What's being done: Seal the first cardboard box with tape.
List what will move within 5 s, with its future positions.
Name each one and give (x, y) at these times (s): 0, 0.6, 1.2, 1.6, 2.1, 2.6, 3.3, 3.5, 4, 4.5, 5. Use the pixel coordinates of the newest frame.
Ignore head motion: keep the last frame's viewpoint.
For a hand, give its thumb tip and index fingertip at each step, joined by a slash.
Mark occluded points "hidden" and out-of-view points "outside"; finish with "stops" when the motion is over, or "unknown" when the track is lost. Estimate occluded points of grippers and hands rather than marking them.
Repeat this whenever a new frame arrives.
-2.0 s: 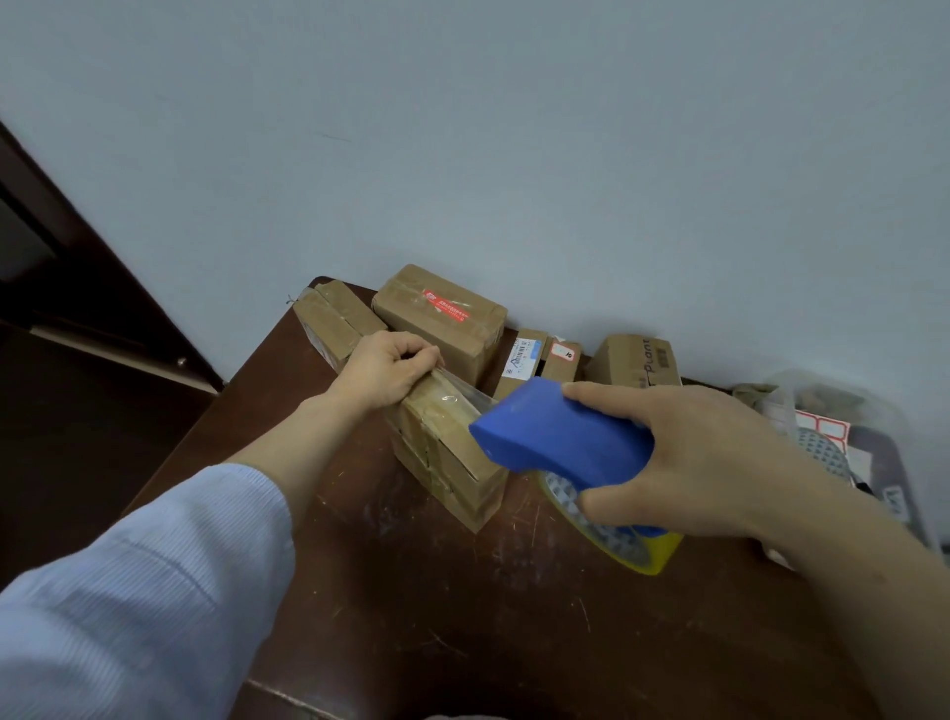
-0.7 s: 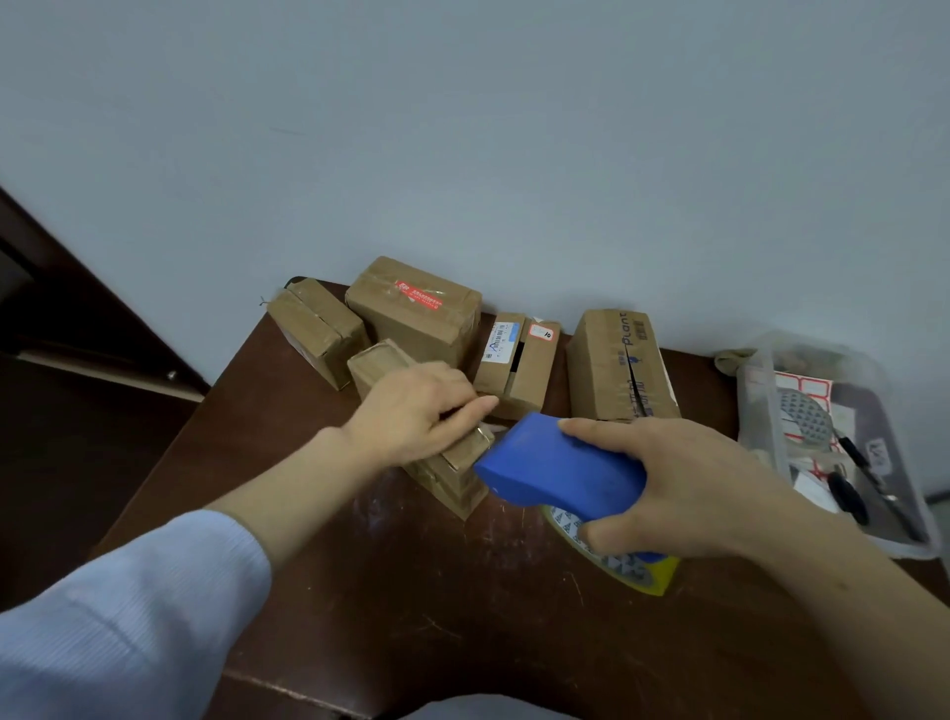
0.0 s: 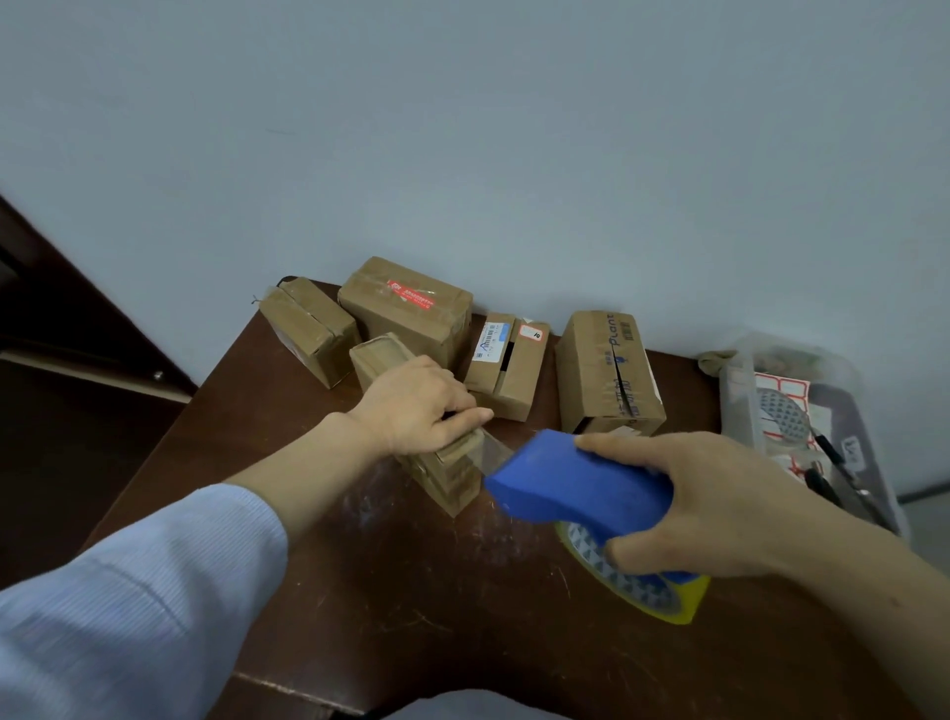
flat cardboard box with white shipping label: (420, 430) (419, 426) (411, 425) (410, 434) (403, 433) (404, 478) (403, 493) (459, 531) (464, 526) (457, 523) (430, 484)
blue tape dispenser with tape roll: (594, 506) (542, 481) (545, 487) (541, 490) (528, 493) (504, 521) (511, 499) (484, 497) (573, 492) (577, 488) (565, 515)
left hand: (492, 405)/(459, 425) (493, 404)/(470, 426) (497, 411)/(475, 420) (469, 364)/(431, 306) (346, 351)/(341, 328) (323, 465)/(310, 461) (420, 444)/(341, 406) (430, 433)/(366, 419) (479, 487)/(439, 416) (536, 576)/(481, 456) (487, 552)/(466, 465)
right hand: (581, 546)/(550, 418) (488, 490)/(521, 449) (497, 493)/(517, 454) (496, 493)/(506, 436) (484, 504)/(496, 447) (466, 538)/(481, 480) (481, 517)/(490, 450) (466, 521)/(463, 438) (548, 488)/(566, 438) (555, 485)/(582, 432) (549, 515)/(579, 455)

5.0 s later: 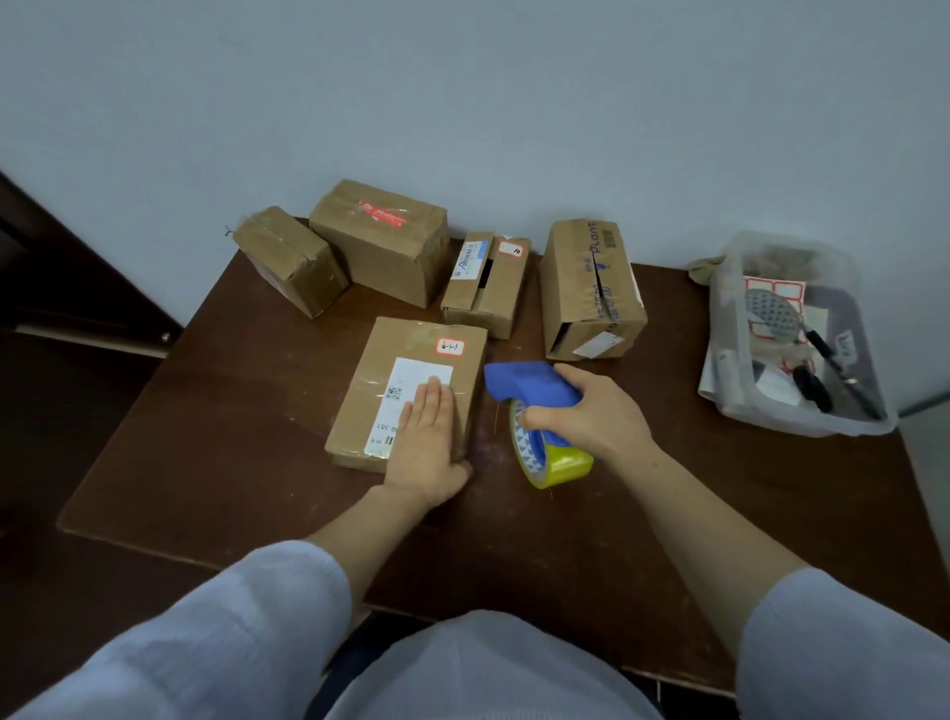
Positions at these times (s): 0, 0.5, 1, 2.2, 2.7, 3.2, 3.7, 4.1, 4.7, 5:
flat cardboard box with white shipping label: (408, 395) (411, 400) (414, 397) (352, 342) (340, 378) (336, 380) (318, 379) (327, 399) stops
blue tape dispenser with tape roll: (539, 413) (540, 419) (532, 410) (479, 337) (491, 294) (468, 290) (453, 266) (432, 255) (432, 297) (436, 303)
left hand: (468, 457)/(444, 376) (475, 422)/(443, 380) (380, 369)/(341, 337) (386, 410)/(400, 319) (396, 369)/(396, 318) (362, 405)/(376, 297) (332, 254)/(361, 264) (347, 296)/(369, 285) (359, 286)/(361, 280) (354, 288)/(363, 290)
right hand: (520, 410)/(554, 358) (522, 418)/(555, 361) (508, 407)/(543, 351) (454, 342)/(489, 273) (479, 299)/(496, 231) (463, 295)/(466, 225) (472, 299)/(444, 204) (487, 320)/(425, 207) (494, 353)/(415, 251) (495, 358)/(421, 256)

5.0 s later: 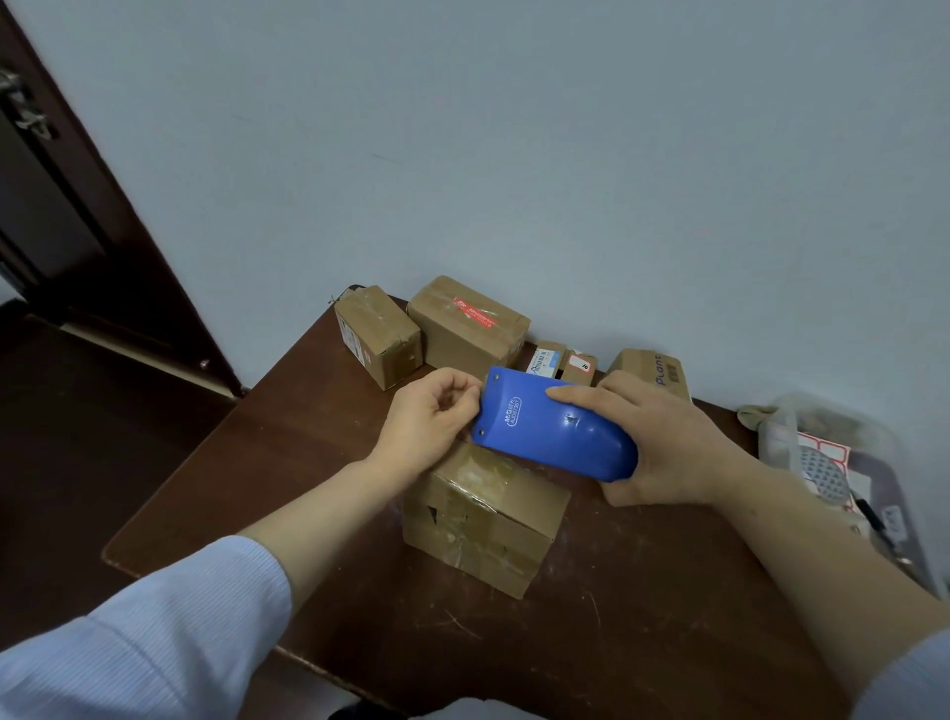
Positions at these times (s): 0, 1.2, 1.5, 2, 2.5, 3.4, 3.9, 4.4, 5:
blue tape dispenser with tape roll: (557, 426) (558, 431) (560, 431) (557, 426) (584, 432) (609, 503) (589, 495) stops
left hand: (473, 391)/(483, 396) (474, 385)/(480, 398) (473, 381)/(491, 400) (476, 380)/(483, 398) (483, 388)/(489, 404) (493, 403)/(488, 411) (466, 420)/(465, 411) (477, 404)/(485, 395) (483, 405)/(494, 391)
right hand: (602, 487)/(553, 384) (594, 497)/(569, 393) (594, 498)/(570, 394) (596, 495)/(563, 389) (620, 478)/(576, 375) (642, 556)/(587, 433) (601, 534)/(567, 416) (588, 536)/(570, 414) (582, 536)/(567, 413)

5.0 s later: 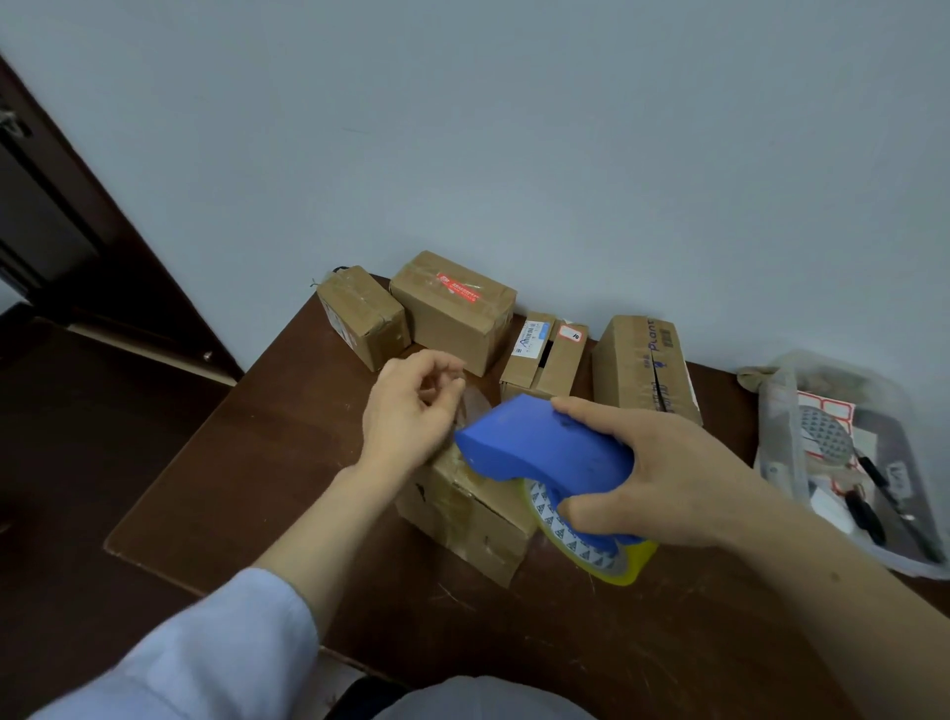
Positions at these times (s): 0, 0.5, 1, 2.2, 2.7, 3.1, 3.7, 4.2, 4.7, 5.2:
flat cardboard box with white shipping label: (465, 506) (465, 506) (465, 506) (458, 496) (482, 461) (488, 447) (493, 440) (499, 447) (505, 446) (504, 439)
blue tape dispenser with tape roll: (558, 471) (534, 455) (531, 452) (523, 451) (568, 431) (623, 473) (642, 476) (671, 525) (639, 533) (648, 529)
left hand: (458, 381)/(468, 366) (416, 379)/(428, 357) (418, 389)/(416, 359) (446, 397)/(459, 412) (468, 366)/(477, 381) (469, 348)/(475, 357) (531, 387)/(540, 380) (541, 408)/(542, 401) (565, 416)/(530, 440) (576, 433)/(549, 451)
right hand: (551, 509)/(537, 385) (533, 498)/(515, 375) (527, 487)/(512, 372) (503, 491)/(497, 373) (565, 467)/(544, 354) (613, 522)/(589, 394) (644, 537)/(607, 398) (687, 605)/(630, 453) (643, 594)/(615, 456) (648, 591)/(624, 454)

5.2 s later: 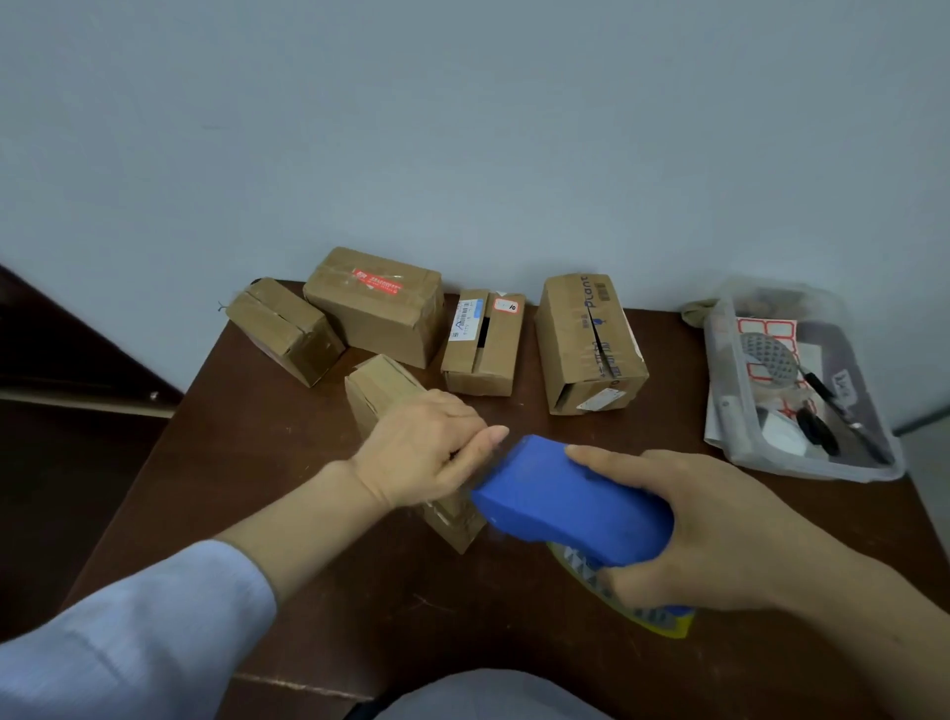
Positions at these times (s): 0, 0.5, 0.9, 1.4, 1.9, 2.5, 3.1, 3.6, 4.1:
flat cardboard box with white shipping label: (417, 453) (419, 459) (407, 457) (419, 462) (413, 468) (405, 471) (408, 472) (417, 490) (416, 485)
blue tape dispenser with tape roll: (583, 515) (564, 505) (564, 503) (588, 511) (602, 562) (594, 501) (562, 491) (532, 494) (497, 494)
left hand: (503, 423)/(484, 443) (399, 353)/(392, 361) (491, 421)/(476, 438) (499, 423)/(473, 450) (499, 431)/(483, 442) (499, 479)/(479, 487) (459, 387)/(404, 323) (392, 374)/(387, 378) (350, 426)/(340, 421)
right hand: (590, 582)/(551, 438) (569, 572)/(538, 428) (574, 580)/(533, 431) (566, 561)/(522, 427) (545, 609)/(548, 517) (554, 524)/(541, 428) (531, 519)/(518, 420) (498, 524)/(491, 421) (475, 523)/(476, 423)

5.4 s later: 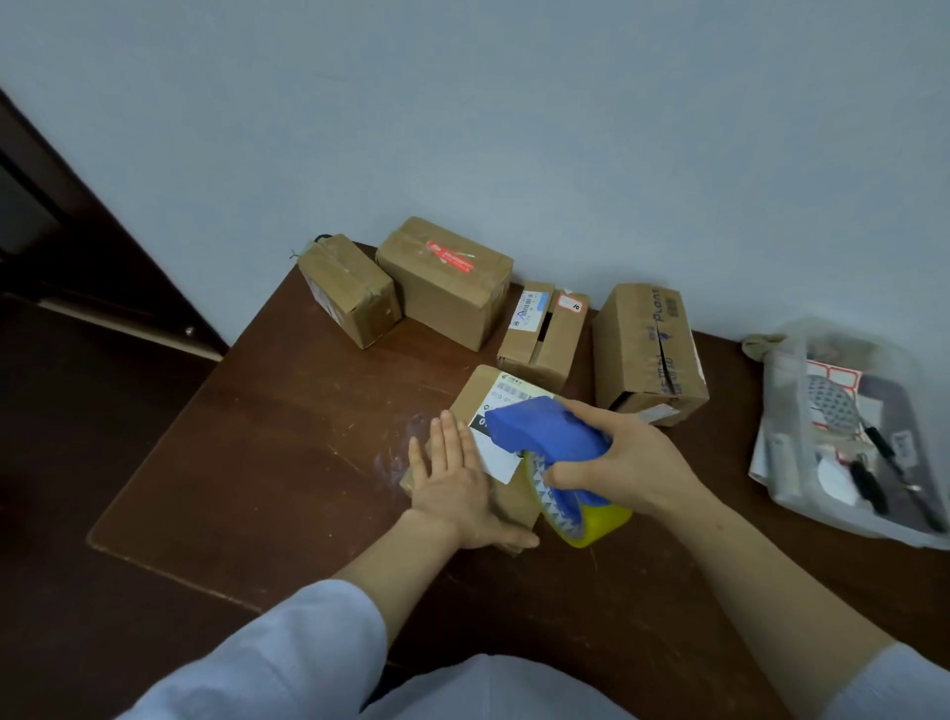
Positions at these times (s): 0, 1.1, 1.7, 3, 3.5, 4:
flat cardboard box with white shipping label: (482, 453) (387, 420) stops
blue tape dispenser with tape roll: (560, 457) (622, 438) (615, 455) (613, 440) (626, 426) (627, 411)
left hand: (537, 545)/(458, 419) (500, 392)/(532, 451) (533, 401)/(537, 404) (585, 432)/(571, 387) (536, 405)/(505, 332) (574, 377)/(523, 316)
right hand: (544, 469)/(558, 393) (638, 447)/(623, 392) (621, 526)/(639, 401) (575, 491)/(637, 396) (596, 470)/(672, 394) (597, 452)/(667, 378)

